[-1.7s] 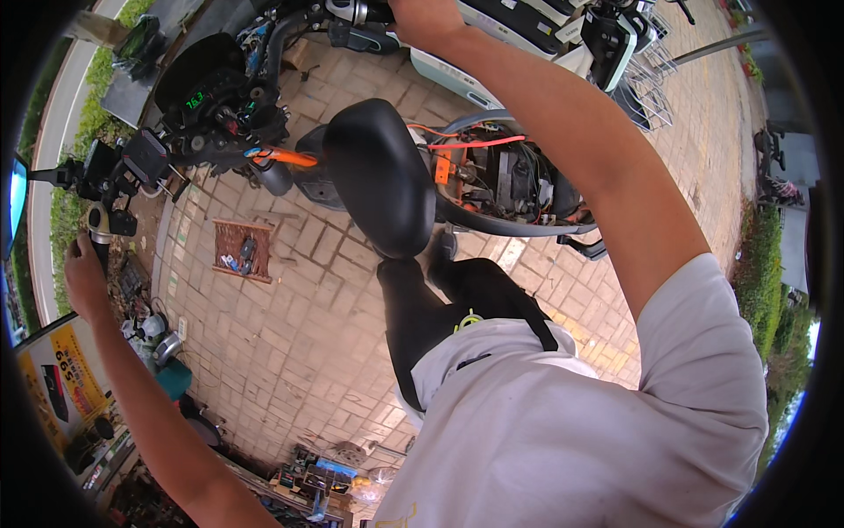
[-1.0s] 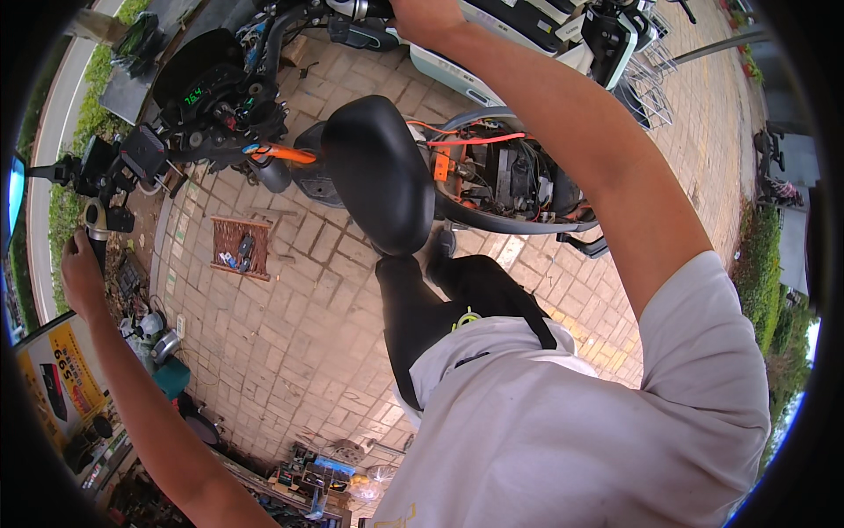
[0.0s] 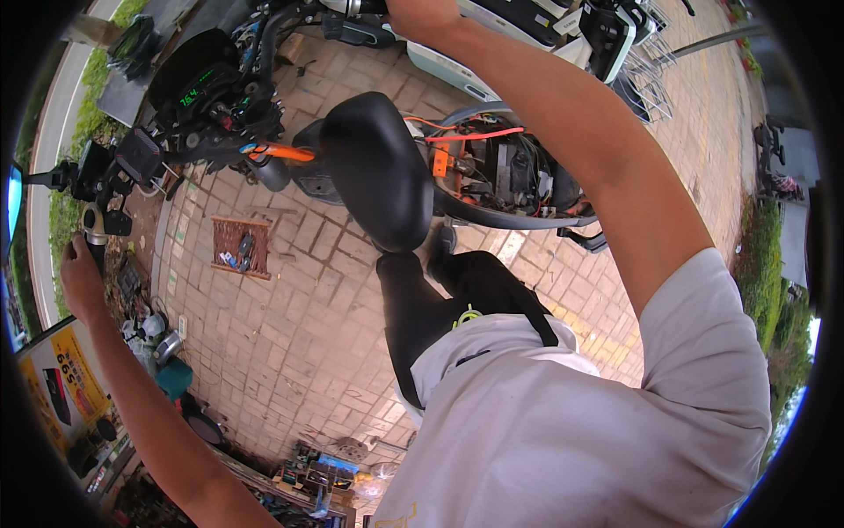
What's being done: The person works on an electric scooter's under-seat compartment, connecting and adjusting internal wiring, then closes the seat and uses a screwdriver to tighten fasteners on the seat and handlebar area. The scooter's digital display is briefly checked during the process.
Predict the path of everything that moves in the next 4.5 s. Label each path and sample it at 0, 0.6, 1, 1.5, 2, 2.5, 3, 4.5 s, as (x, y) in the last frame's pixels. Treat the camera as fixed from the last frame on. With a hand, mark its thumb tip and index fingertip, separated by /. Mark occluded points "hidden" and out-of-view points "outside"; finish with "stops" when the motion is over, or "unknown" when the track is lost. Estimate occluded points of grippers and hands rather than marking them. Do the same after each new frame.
left hand: (77, 233)/(72, 240) (74, 240)/(70, 244) (348, 254)/(346, 241) (520, 155)/(517, 155) (535, 184)/(525, 189) (535, 187)/(529, 197) (538, 190)/(534, 200) (531, 197)/(527, 192)
right hand: (396, 5)/outside (393, 1)/outside (391, 9)/outside (376, 32)/(375, 22) (339, 42)/(344, 18) (550, 195)/(547, 196) (538, 210)/(537, 213) (490, 77)/(499, 52)

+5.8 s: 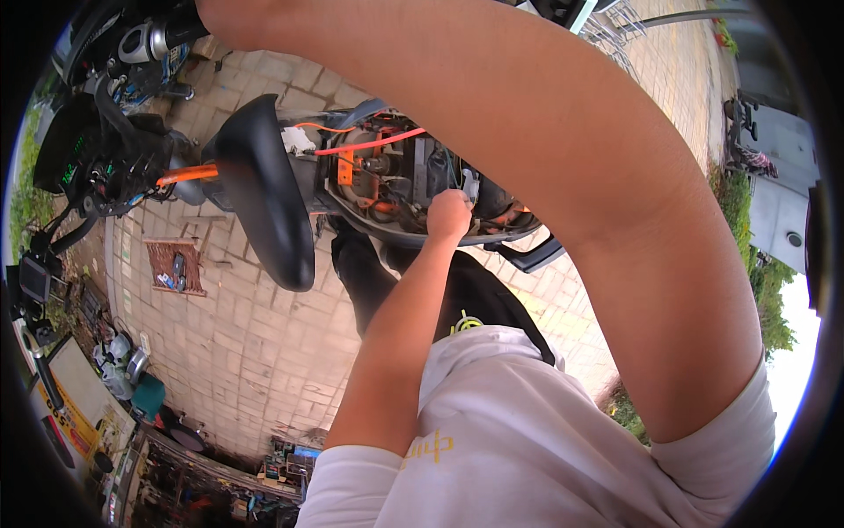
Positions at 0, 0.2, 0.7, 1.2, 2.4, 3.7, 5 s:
gray wiring connector: (470, 185) (470, 184) (466, 182) (468, 188) (464, 182) (470, 189) (448, 172)
left hand: (473, 205)/(467, 201) (480, 211)/(477, 207) (460, 197)/(461, 202) (470, 203)/(460, 198) (471, 205)/(463, 202) (497, 208)/(481, 205) (454, 166)/(446, 167)
right hand: (215, 16)/outside (232, 12)/outside (216, 30)/outside (220, 17)/outside (215, 29)/outside (217, 41)/outside (472, 212)/(470, 184)

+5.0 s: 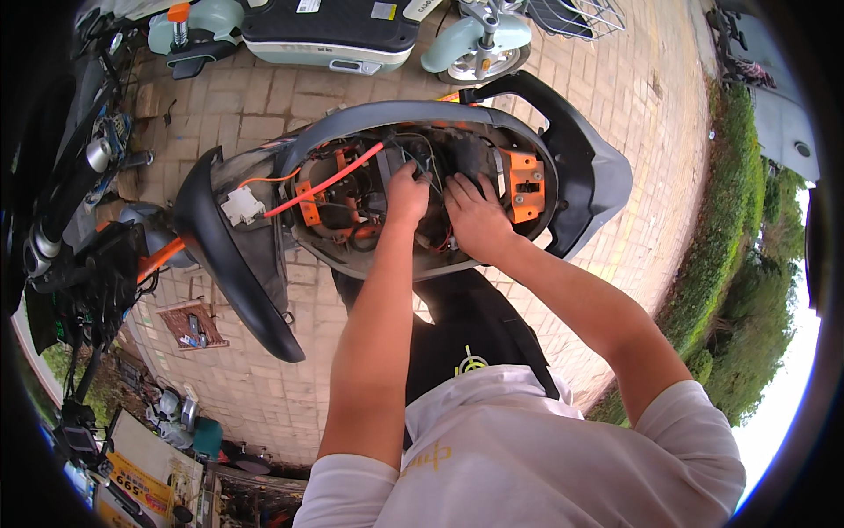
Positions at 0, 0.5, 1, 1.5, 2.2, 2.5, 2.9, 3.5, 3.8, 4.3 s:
black scooter seat: (227, 264) (227, 264) (227, 264) (227, 264) (227, 264) (227, 264) (227, 264) (226, 255) (240, 275) (294, 324)
gray wiring connector: (423, 176) (413, 160) hidden hidden hidden hidden hidden hidden hidden hidden
left hand: (427, 168)/(420, 170) (426, 164)/(412, 152) (425, 165)/(404, 168) (381, 254)/(375, 236) (418, 253)/(412, 236) (432, 258)/(417, 255) (213, 337)/(224, 322) (183, 256)/(194, 260) (172, 249)/(192, 248) (160, 245)/(181, 242)
right hand: (459, 219)/(450, 188) (453, 227)/(448, 199) (449, 230)/(434, 210) (455, 227)/(434, 212) (443, 240)/(438, 230) (449, 242)/(438, 224) (396, 286)/(391, 232) (269, 346)/(282, 309) (266, 355)/(276, 319) (381, 444)/(385, 398)

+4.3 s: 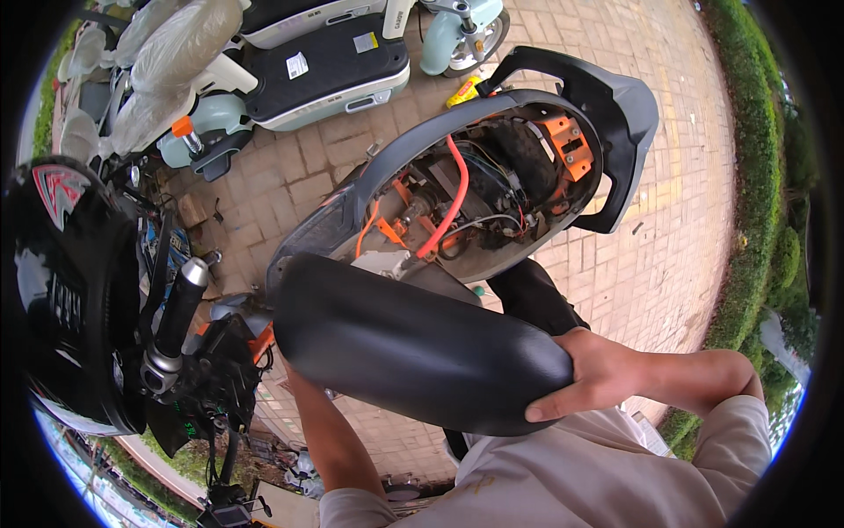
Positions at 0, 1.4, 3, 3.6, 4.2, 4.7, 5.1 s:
black scooter seat: (415, 346) (457, 264) (531, 220) stops
red-orange cable: (459, 195) (459, 195) (448, 133) (435, 152) (449, 132) (442, 128) (432, 130)
left hand: (264, 325)/(282, 315) (311, 276)/(321, 275) (440, 151)/(387, 120) (437, 152)/(393, 128) (431, 151)/(419, 113) (454, 132)/(440, 107) (450, 126)/(442, 104)
right hand: (527, 415)/(518, 377) (616, 202)/(583, 194) (524, 140)/(506, 109) (496, 152)/(474, 157) (495, 141)/(483, 128) (478, 149)/(475, 113) (462, 137)/(460, 122)

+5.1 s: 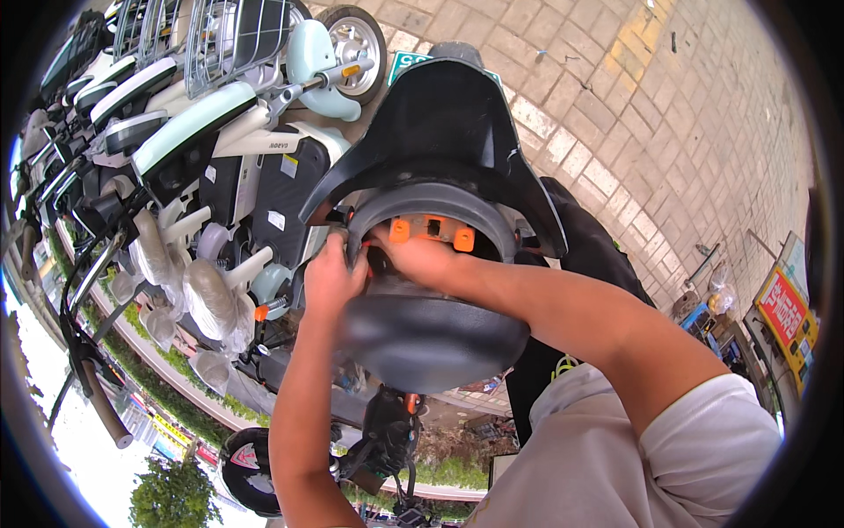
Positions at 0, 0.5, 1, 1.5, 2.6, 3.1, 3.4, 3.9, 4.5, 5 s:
black scooter seat: (433, 343) (433, 343) (433, 343) (433, 343) (425, 302) (441, 266) (447, 250) (423, 304) (392, 452) (407, 447)
black storage bucket with plastic bag: hidden hidden hidden hidden hidden hidden hidden hidden (418, 299) (424, 283)
red-orange cable: (364, 247) (364, 237) (365, 242) (367, 264) hidden hidden hidden hidden hidden hidden
left hand: (364, 250)/(344, 240) (361, 246)/(340, 240) (362, 243)/(341, 240) (339, 272)/(331, 254) (414, 345)/(417, 318) (419, 330)/(423, 306) (425, 322)/(435, 306) (421, 364)/(395, 360) (439, 477)/(370, 491) (411, 508)/(399, 507)
right hand: (378, 250)/(369, 232) (381, 250)/(380, 239) (389, 258)/(368, 225) (389, 266)/(374, 238) (386, 206)/(419, 169) (408, 165)/(440, 125) (408, 166)/(429, 126) (372, 245)/(410, 229) (392, 226)/(361, 196) (401, 182)/(379, 174)

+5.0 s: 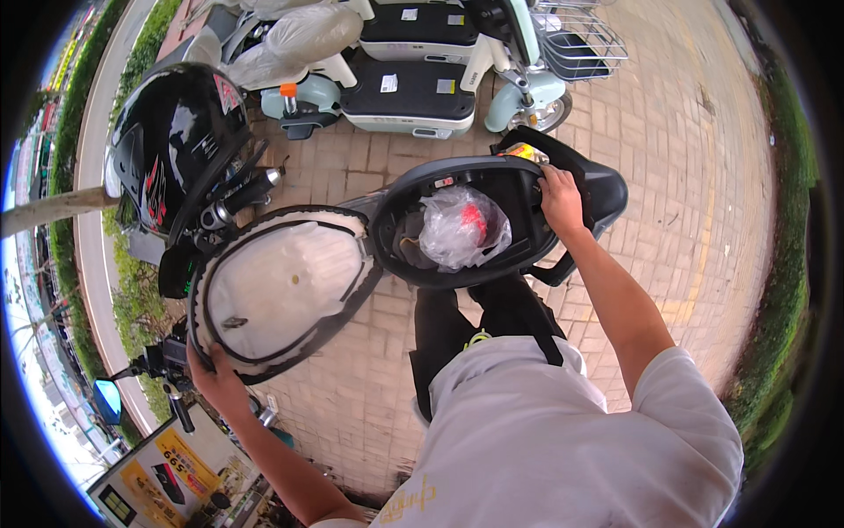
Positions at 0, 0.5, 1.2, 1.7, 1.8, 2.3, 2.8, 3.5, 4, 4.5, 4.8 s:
left hand: (212, 345)/(196, 331) (220, 338)/(208, 327) (267, 352)/(236, 361) (416, 273)/(419, 280) (414, 274)/(416, 281) (414, 274)/(418, 283) (540, 262)/(530, 232) (555, 255)/(522, 207) stops
right hand: (541, 181)/(543, 167) (543, 180)/(545, 168) (554, 184)/(555, 172) (551, 193)/(556, 183) (551, 193)/(555, 181) (545, 200)/(540, 190) (582, 229)/(583, 229) (549, 238)/(552, 237) (554, 185)/(561, 179) (553, 240)/(553, 232) (550, 236)/(551, 231)

